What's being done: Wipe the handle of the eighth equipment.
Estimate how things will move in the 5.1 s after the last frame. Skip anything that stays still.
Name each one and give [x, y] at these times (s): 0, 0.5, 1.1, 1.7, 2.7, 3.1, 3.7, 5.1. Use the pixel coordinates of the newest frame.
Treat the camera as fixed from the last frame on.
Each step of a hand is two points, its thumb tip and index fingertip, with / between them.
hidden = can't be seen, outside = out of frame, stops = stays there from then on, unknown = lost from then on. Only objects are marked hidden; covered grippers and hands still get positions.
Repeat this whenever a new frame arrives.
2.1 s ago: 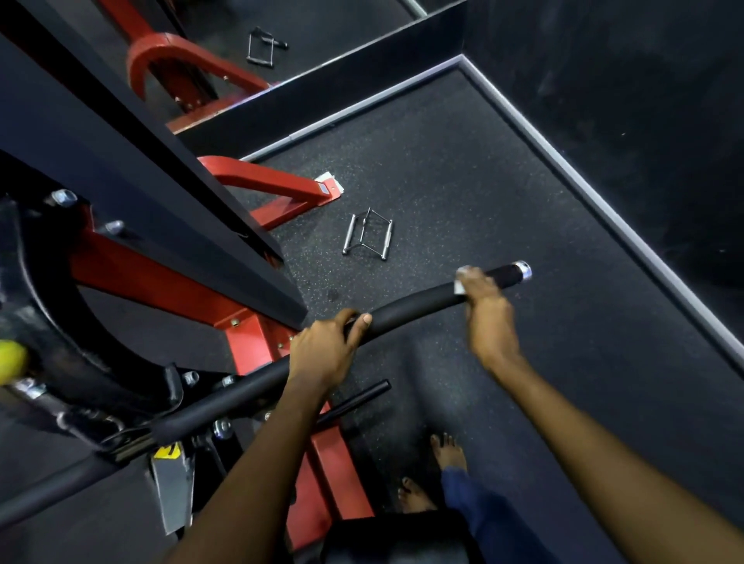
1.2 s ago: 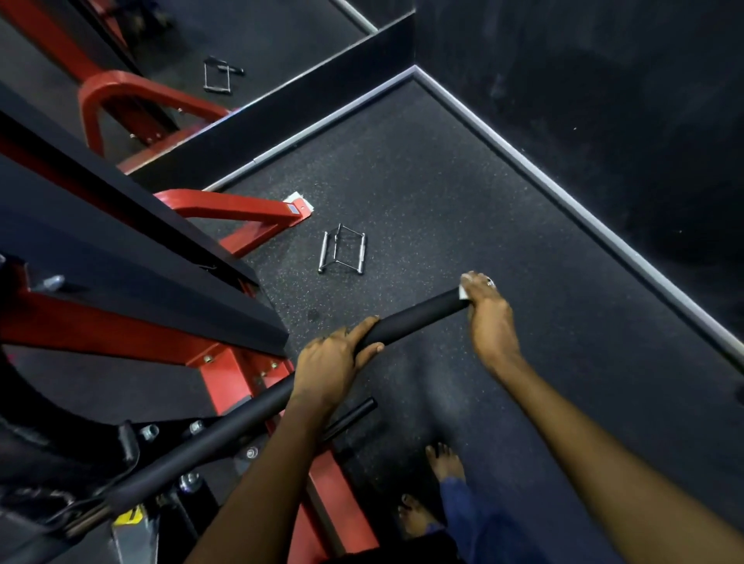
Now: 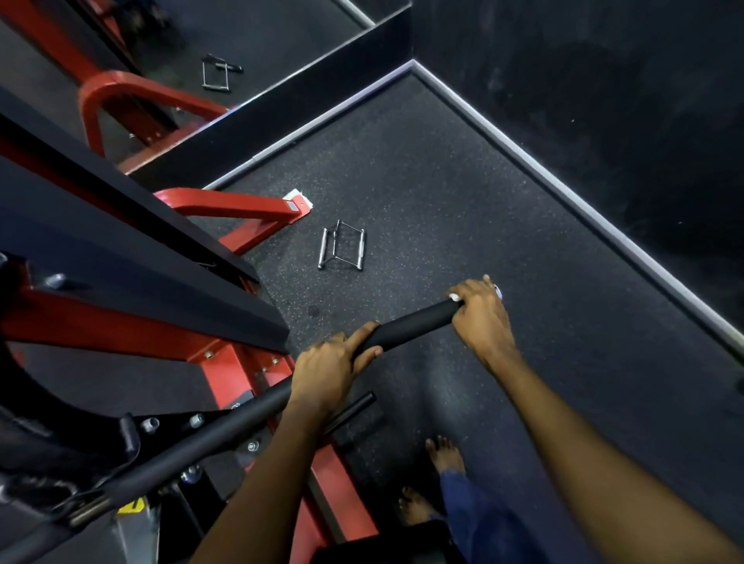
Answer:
white wet wipe: [456, 297] [479, 298] [421, 303] [461, 282] [386, 284] [394, 284] [483, 294] [434, 295]
left hand: [379, 349]/[373, 315] [373, 337]/[365, 308] [365, 318]/[353, 297] [326, 350]/[332, 307] [307, 360]/[314, 306] [312, 357]/[318, 307] [313, 359]/[318, 308] [293, 366]/[295, 321]
right hand: [473, 311]/[454, 298] [493, 286]/[478, 276] [425, 293]/[415, 289] [459, 281]/[459, 272] [415, 313]/[387, 286] [420, 323]/[393, 292] [478, 295]/[483, 288] [422, 293]/[430, 289]

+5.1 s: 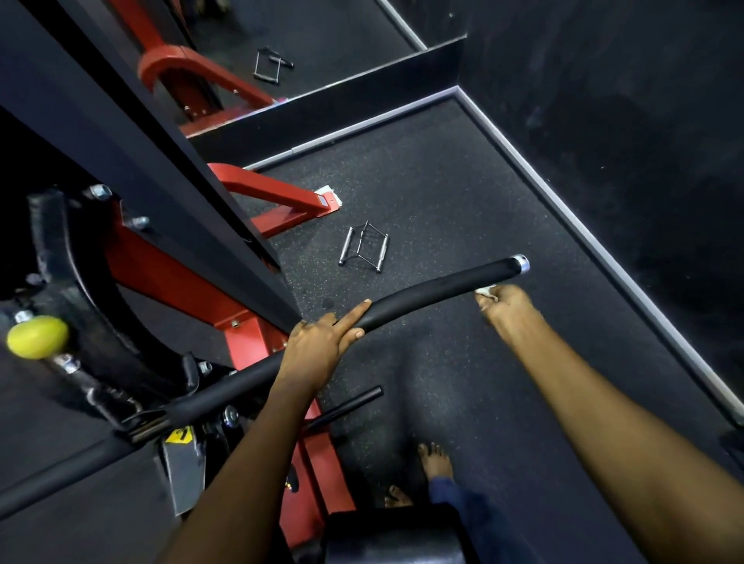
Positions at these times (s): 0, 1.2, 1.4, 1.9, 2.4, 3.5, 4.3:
white wet wipe: [486, 292] [381, 333] [442, 308] [403, 321] [308, 370] [387, 297] [420, 283]
left hand: [362, 329]/[362, 293] [314, 349]/[313, 319] [303, 356]/[299, 333] [275, 367]/[277, 339] [235, 389]/[242, 360] [238, 389]/[243, 361] [342, 350]/[352, 316]
right hand: [474, 290]/[485, 285] [382, 339]/[371, 330] [436, 311]/[438, 301] [399, 327]/[401, 318] [310, 377]/[312, 366] [414, 319]/[391, 293] [450, 311]/[426, 285]

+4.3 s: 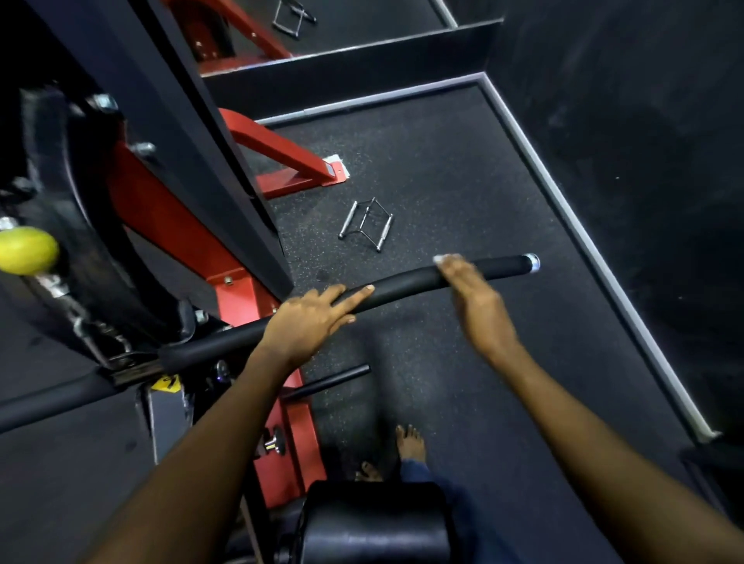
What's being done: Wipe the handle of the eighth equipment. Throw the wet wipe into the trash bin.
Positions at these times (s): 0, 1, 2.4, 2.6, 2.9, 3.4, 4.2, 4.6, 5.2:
white wet wipe: [441, 259] [508, 258] [526, 260] [522, 254] [501, 257] outside hidden hidden hidden
left hand: [352, 316]/[367, 283] [366, 306]/[369, 263] [391, 276]/[377, 238] [370, 268]/[353, 218] [335, 326]/[301, 264] outside unknown
right hand: [468, 293]/[447, 261] [508, 265]/[499, 257] [536, 272]/[530, 252] [535, 267]/[534, 257] [516, 279]/[520, 249] outside/[429, 547] unknown

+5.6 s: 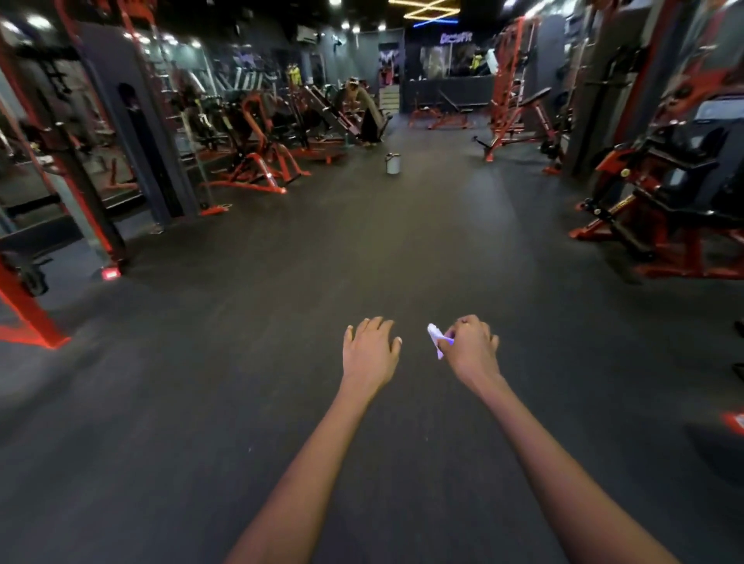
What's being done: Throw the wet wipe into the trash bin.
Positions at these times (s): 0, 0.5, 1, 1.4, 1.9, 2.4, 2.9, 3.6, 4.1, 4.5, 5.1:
white wet wipe: [438, 338] [460, 224] [468, 178] [464, 157] [460, 143] [456, 134] [455, 126] [446, 116] [441, 110] [435, 109] [425, 107]
left hand: [396, 337]/[390, 319] [436, 229]/[432, 223] [451, 182]/[448, 179] [450, 160]/[447, 158] [450, 145]/[446, 144] [447, 134]/[445, 135] [448, 125]/[445, 126] [439, 115]/[437, 116] [434, 113]/[432, 114] [429, 109]/[427, 110] [422, 108]/[420, 108]
right hand: [436, 328]/[445, 352] [459, 221]/[463, 232] [467, 175]/[470, 184] [462, 154]/[466, 163] [459, 140]/[461, 146] [456, 132]/[458, 136] [455, 123]/[457, 127] [445, 114]/[447, 117] [441, 110]/[442, 111] [435, 108]/[436, 109] [425, 106]/[426, 108]

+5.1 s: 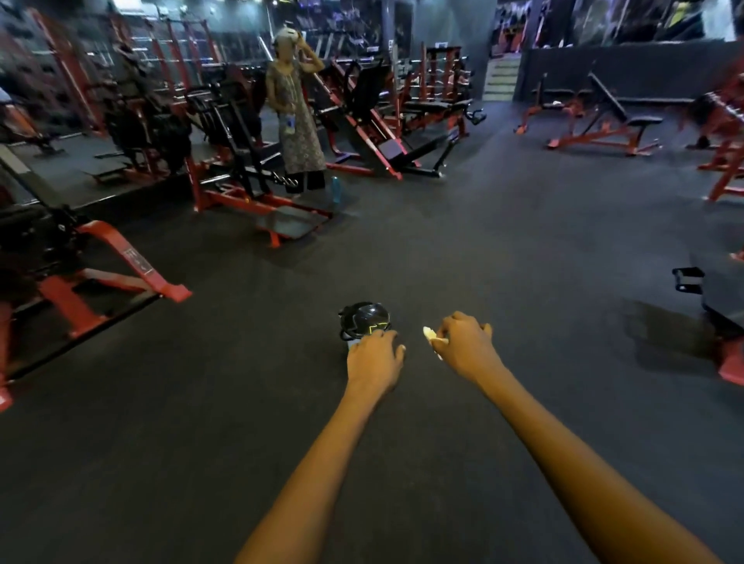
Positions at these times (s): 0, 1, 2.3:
white wet wipe: [432, 337] [381, 198] [359, 254]
left hand: [401, 345]/[393, 330] [363, 205]/[355, 205] [340, 249]/[336, 255]
right hand: [433, 336]/[442, 341] [381, 196]/[383, 198] [358, 251]/[356, 253]

